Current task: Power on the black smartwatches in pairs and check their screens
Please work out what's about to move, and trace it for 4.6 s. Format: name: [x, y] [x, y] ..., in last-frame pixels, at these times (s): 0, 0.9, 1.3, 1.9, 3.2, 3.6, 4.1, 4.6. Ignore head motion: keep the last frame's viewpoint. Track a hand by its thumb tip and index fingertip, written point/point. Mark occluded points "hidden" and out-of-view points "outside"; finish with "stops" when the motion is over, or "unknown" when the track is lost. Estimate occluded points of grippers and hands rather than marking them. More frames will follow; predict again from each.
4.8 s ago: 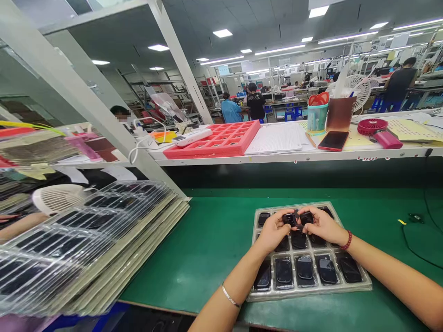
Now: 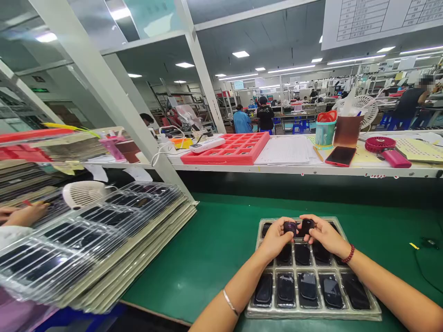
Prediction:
black smartwatch: hidden hidden hidden hidden hidden [268, 252] [290, 225] [295, 229]
black smartwatch: [334, 226] [334, 226] [334, 226] [334, 226] [331, 228] [327, 224] [309, 228] [308, 231]
left hand: [294, 236]/[295, 224] [296, 232]/[294, 215] [298, 234]/[295, 217] [299, 235]/[296, 219] [290, 227]/[294, 221] [268, 257]/[268, 250] [291, 226]/[292, 214] [296, 232]/[295, 222]
right hand: [307, 232]/[300, 219] [306, 234]/[300, 223] [305, 237]/[299, 224] [304, 237]/[299, 226] [327, 221]/[325, 223] [324, 231]/[321, 227] [311, 227]/[303, 217] [309, 238]/[301, 226]

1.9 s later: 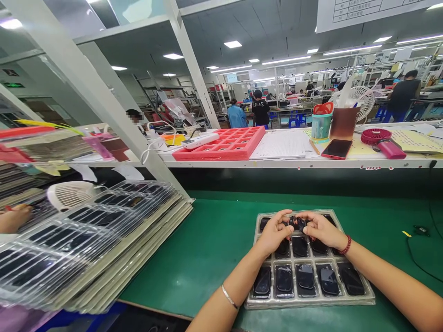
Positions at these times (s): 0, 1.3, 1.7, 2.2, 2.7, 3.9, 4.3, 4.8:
black smartwatch: [301, 222] [312, 220] stops
black smartwatch: hidden hidden [266, 245] [287, 218] [292, 222] [289, 227] stops
black smartwatch: [329, 219] [327, 219] [324, 216] [306, 220] [305, 223] stops
left hand: [296, 227]/[293, 212] [288, 220]/[291, 214] [266, 250]/[266, 243] [288, 219]/[289, 207] [293, 224]/[292, 215] [294, 229]/[296, 222] stops
right hand: [301, 229]/[296, 219] [324, 213]/[321, 215] [320, 223]/[317, 219] [307, 220]/[300, 210] [306, 230]/[298, 218] [303, 227]/[300, 224] stops

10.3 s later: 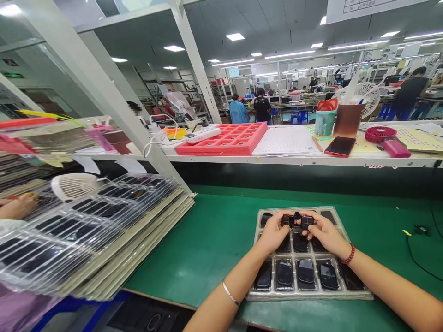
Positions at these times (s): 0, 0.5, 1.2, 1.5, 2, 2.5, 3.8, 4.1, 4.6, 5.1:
right hand: [307, 229]/[299, 214] [307, 227]/[299, 213] [307, 228]/[299, 214] [307, 228]/[299, 214] [305, 230]/[299, 216] [306, 225]/[298, 217] [304, 231]/[302, 222] [304, 232]/[301, 220] stops

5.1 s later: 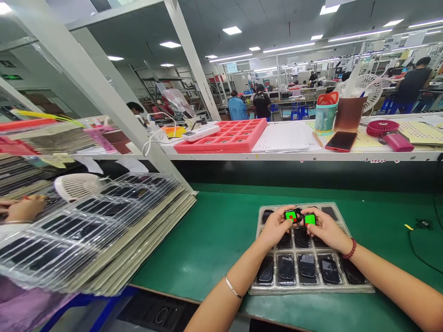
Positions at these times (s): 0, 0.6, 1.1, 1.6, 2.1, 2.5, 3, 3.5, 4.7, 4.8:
black smartwatch: [291, 216] [290, 218] [289, 215] [289, 216] [290, 216] [280, 204] [289, 213] [292, 216] stops
black smartwatch: [310, 219] [308, 220] [307, 218] [307, 221] [307, 218] [317, 204] [309, 214] [310, 216] stops
left hand: [293, 221]/[296, 208] [294, 220]/[297, 209] [295, 226]/[295, 207] [294, 223]/[296, 209] [295, 226]/[293, 205] [273, 199]/[288, 203] [296, 223]/[293, 205] [296, 222]/[297, 206] [297, 226]/[299, 211] [297, 225]/[299, 211]
right hand: [306, 227]/[301, 214] [306, 230]/[300, 216] [307, 230]/[300, 215] [307, 227]/[298, 215] [306, 229]/[301, 208] [320, 201]/[306, 206] [308, 222]/[305, 206] [306, 225]/[303, 214] stops

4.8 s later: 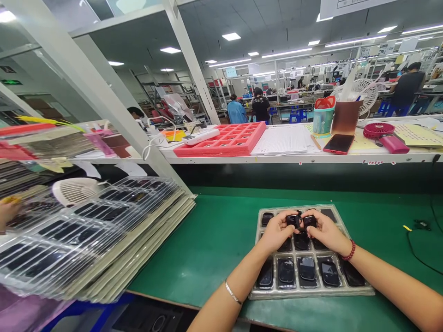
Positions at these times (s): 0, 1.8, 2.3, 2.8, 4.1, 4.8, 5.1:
black smartwatch: [292, 220] [303, 308] outside [279, 250] outside [290, 271] [288, 254]
black smartwatch: [309, 221] [310, 225] [331, 260] outside outside [337, 278] [325, 264]
left hand: [297, 229]/[299, 215] outside/[318, 289] outside/[304, 299] [288, 256]/[285, 236] unknown
right hand: [306, 229]/[302, 219] [306, 228]/[301, 219] [344, 259]/[317, 242] unknown

